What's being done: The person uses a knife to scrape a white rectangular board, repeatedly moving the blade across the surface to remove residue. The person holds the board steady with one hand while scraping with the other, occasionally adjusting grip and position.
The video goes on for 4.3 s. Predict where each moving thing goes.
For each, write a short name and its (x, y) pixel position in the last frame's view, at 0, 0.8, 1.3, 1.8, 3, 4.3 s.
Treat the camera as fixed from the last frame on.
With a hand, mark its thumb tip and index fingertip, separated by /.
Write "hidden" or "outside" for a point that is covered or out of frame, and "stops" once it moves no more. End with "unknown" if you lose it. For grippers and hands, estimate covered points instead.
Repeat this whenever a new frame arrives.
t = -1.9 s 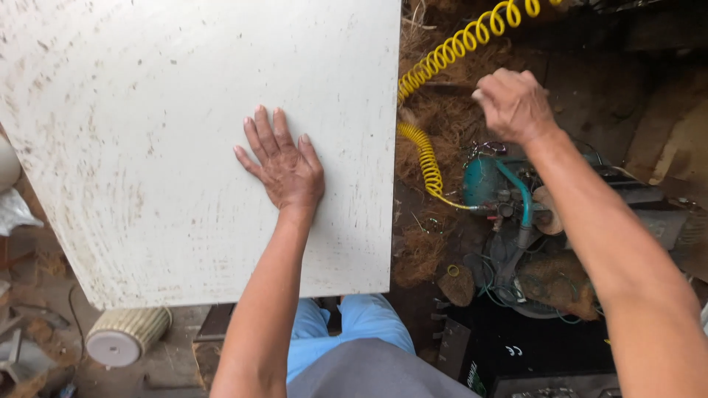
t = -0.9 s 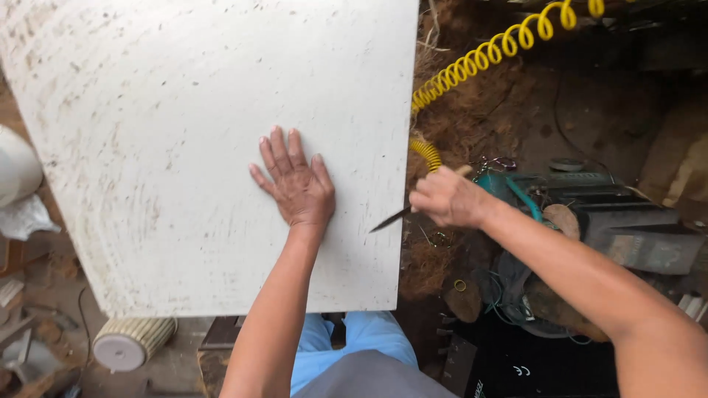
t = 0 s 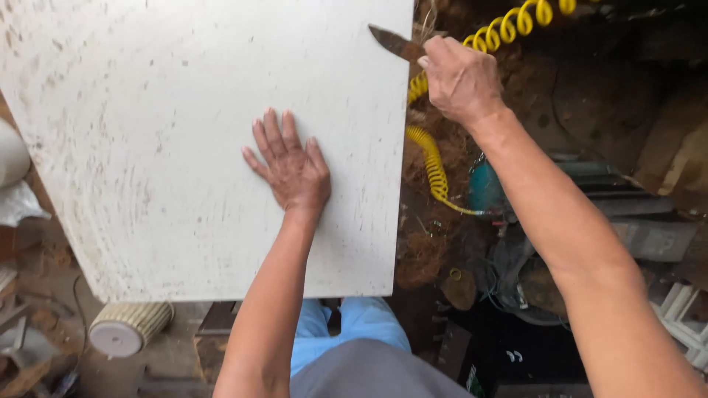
wooden-handled knife: (418, 53) (424, 87) (474, 283) (434, 370) outside (173, 10)
left hand: (308, 144)/(283, 115) (311, 145)/(284, 117) (240, 87)/(186, 48) (408, 127)/(436, 82) (176, 245)/(142, 207) (178, 245)/(142, 207)
right hand: (424, 72)/(428, 81) (431, 98)/(440, 99) (476, 288)/(477, 303) (421, 350)/(417, 351) (233, 15)/outside (183, 34)/outside

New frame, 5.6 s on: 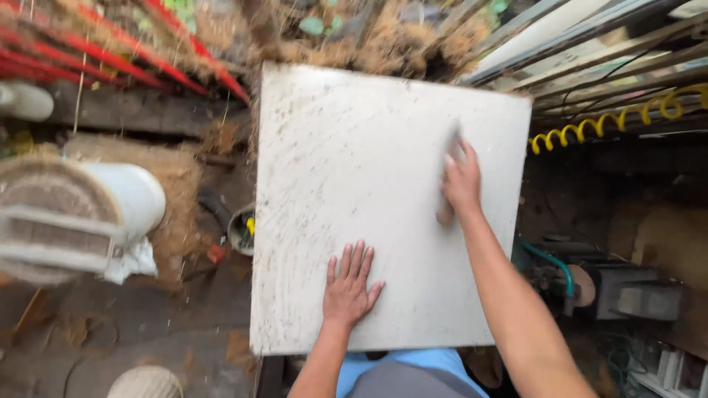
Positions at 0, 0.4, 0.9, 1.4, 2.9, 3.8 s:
wooden-handled knife: (451, 171) (480, 202) (483, 197) (484, 195) (495, 215) (378, 350)
left hand: (383, 283)/(373, 249) (408, 116)/(409, 92) (412, 80)/(407, 88) (415, 44)/(409, 71) (324, 262)/(305, 234) (421, 270)/(424, 231)
right hand: (450, 157)/(460, 140) (485, 188)/(492, 175) (487, 183)/(491, 169) (488, 180)/(492, 168) (495, 215)/(500, 191) (389, 362)/(393, 333)

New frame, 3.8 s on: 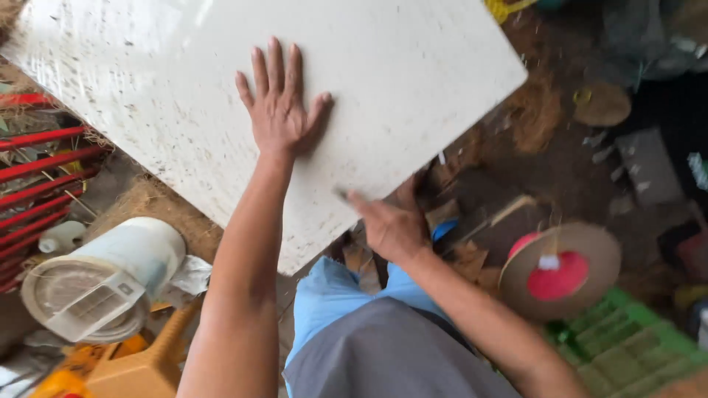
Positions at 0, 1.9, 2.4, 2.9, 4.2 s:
wooden-handled knife: (360, 205) (332, 246) (299, 286) (504, 315) (458, 46)
right hand: (383, 205)/(364, 178) (334, 253)/(325, 238) (314, 295)/(301, 273) (502, 313)/(525, 296) (476, 40)/(461, 8)

